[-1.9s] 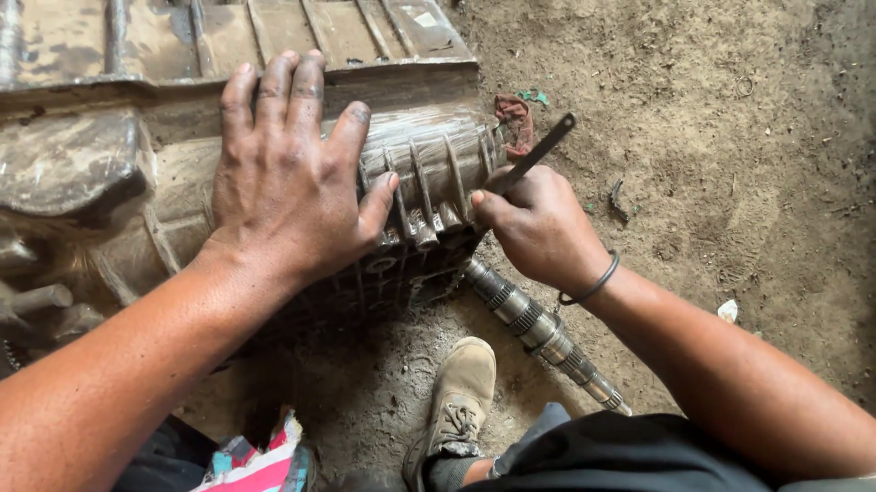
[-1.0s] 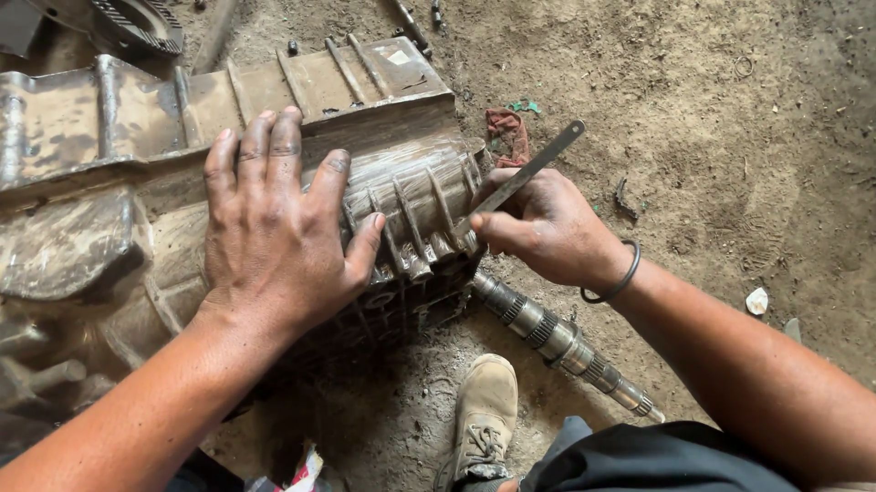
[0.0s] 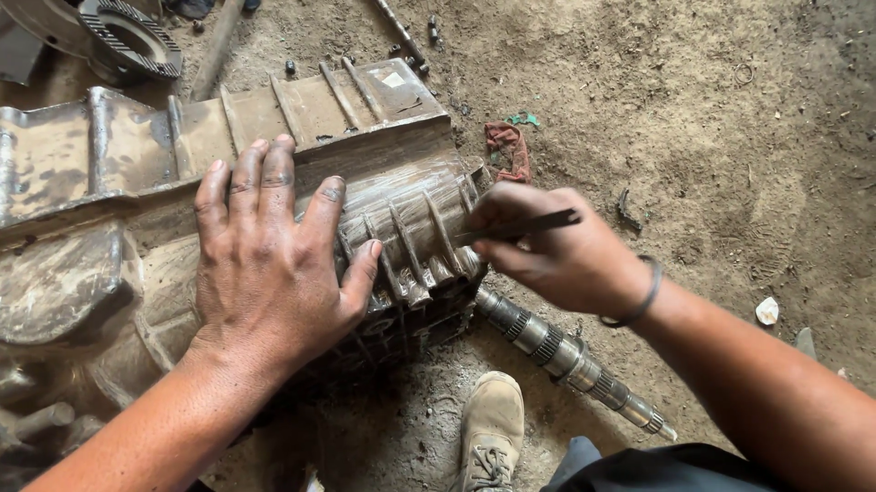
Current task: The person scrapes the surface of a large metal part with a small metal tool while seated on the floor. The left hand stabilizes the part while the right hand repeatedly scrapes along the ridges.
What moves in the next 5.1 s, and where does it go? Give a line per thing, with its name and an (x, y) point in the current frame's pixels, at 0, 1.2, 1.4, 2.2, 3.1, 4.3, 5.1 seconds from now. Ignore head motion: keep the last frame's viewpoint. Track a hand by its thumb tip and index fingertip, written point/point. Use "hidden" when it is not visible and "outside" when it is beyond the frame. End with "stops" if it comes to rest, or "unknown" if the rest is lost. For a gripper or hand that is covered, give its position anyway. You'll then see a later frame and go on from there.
thin dark hacksaw blade: (517, 228) (527, 207) (519, 202) (507, 221) (508, 217) (505, 302) (519, 276)
left hand: (370, 244)/(323, 176) (371, 241)/(323, 176) (372, 241)/(325, 176) (370, 242)/(324, 179) (366, 246)/(318, 180) (354, 224)/(298, 174) (368, 223)/(313, 173)
right hand: (479, 244)/(478, 241) (471, 214)/(478, 241) (472, 231)/(474, 242) (462, 231)/(470, 233) (468, 245)/(462, 241) (467, 275)/(479, 289) (471, 263)/(479, 263)

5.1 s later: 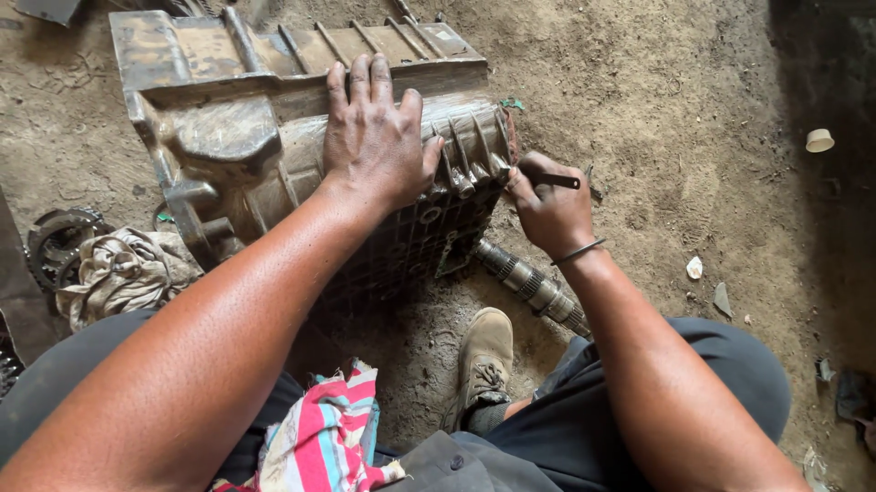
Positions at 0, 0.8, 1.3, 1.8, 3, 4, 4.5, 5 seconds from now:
thin dark hacksaw blade: (545, 179) (549, 157) (549, 151) (554, 153) (532, 239) (514, 222) (509, 196) (531, 157)
right hand: (512, 168)/(513, 174) (516, 168)/(516, 173) (516, 157)/(509, 168) (524, 161)/(517, 175) (522, 205)/(525, 186) (517, 180)/(510, 188) (516, 173)/(508, 185) (543, 152)/(547, 157)

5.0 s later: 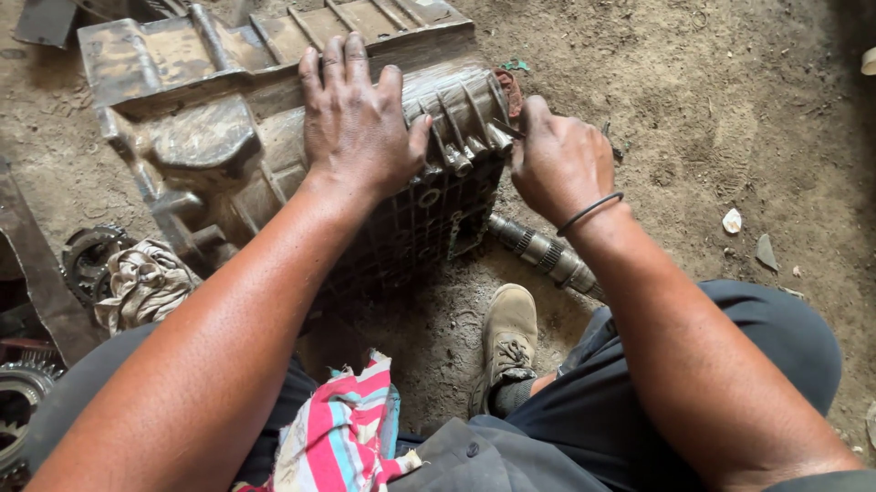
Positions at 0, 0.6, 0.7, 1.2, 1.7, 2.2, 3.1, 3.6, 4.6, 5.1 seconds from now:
thin dark hacksaw blade: (516, 134) (513, 131) (512, 136) (508, 156) (501, 155) (493, 155) (484, 145) (480, 140) hidden hidden
left hand: (423, 117)/(379, 89) (421, 118)/(378, 82) (423, 118)/(378, 82) (421, 118)/(378, 85) (421, 118)/(376, 87) (420, 119)/(376, 85) (420, 117)/(376, 86) (417, 118)/(375, 81) (420, 121)/(377, 90) (420, 119)/(380, 70)
right hand: (528, 126)/(533, 132) (530, 122)/(524, 129) (522, 136)/(513, 134) (512, 146)/(515, 149) (511, 135)/(502, 137) (499, 148)/(498, 151) (494, 148)/(497, 161) (495, 135)/(491, 146) (490, 116)/(485, 123) (499, 118)/(486, 130)

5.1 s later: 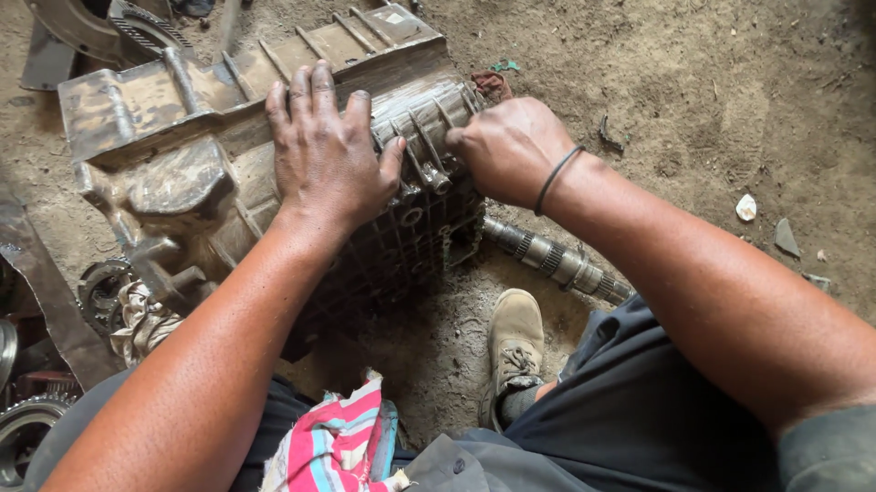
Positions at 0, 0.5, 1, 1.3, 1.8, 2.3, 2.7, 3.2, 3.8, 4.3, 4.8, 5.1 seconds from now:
left hand: (395, 141)/(351, 95) (394, 142)/(351, 103) (392, 139)/(349, 103) (393, 140)/(349, 105) stops
right hand: (476, 134)/(465, 146) (487, 152)/(496, 173) (476, 159)/(456, 154) (478, 144)/(483, 160) (470, 161)/(461, 171) (462, 163)/(456, 176) (473, 152)/(471, 162) (461, 145)/(452, 153) (457, 146)/(452, 155) (461, 143)/(460, 155) (456, 145)/(477, 147) (460, 132)/(482, 159)

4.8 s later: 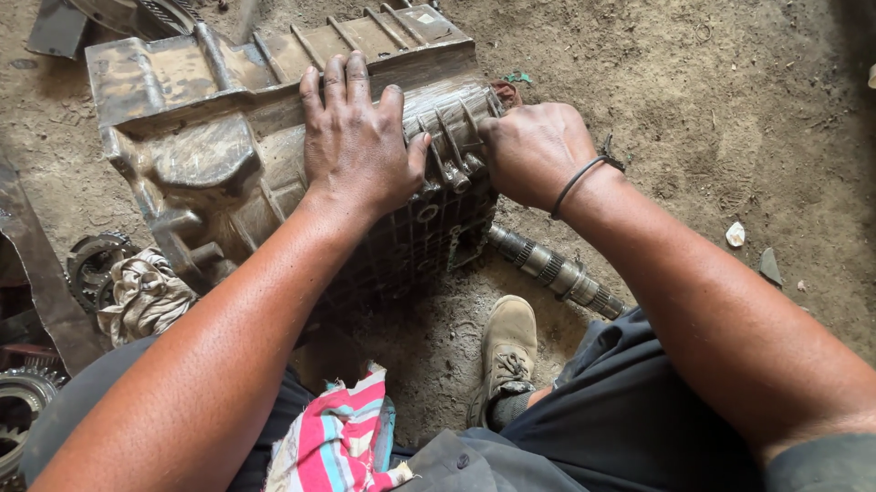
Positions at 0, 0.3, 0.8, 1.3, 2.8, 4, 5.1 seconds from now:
right hand: (483, 143)/(501, 147) (487, 131)/(506, 159) (526, 133)/(494, 123) (490, 127)/(481, 133) (484, 119)/(478, 137) (486, 131)/(481, 140) (480, 137)/(485, 153)

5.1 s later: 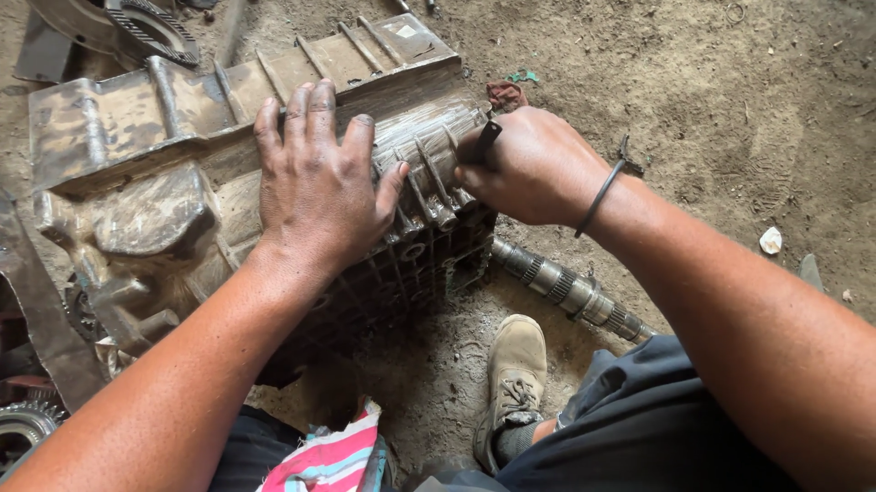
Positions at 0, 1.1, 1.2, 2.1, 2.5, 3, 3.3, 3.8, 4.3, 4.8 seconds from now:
thin dark hacksaw blade: (482, 145) (492, 144) (492, 139) (483, 162) (489, 170) (496, 158) (498, 155) (499, 174) (510, 144) (505, 125)
right hand: (463, 170)/(471, 185) (455, 185)/(441, 186) (472, 167)/(475, 178) (446, 201)/(440, 197) (467, 210)/(461, 208) (466, 194)/(449, 180) (467, 193)/(453, 178) (481, 210)/(468, 200) (475, 174)/(479, 183) (462, 160)/(459, 177)

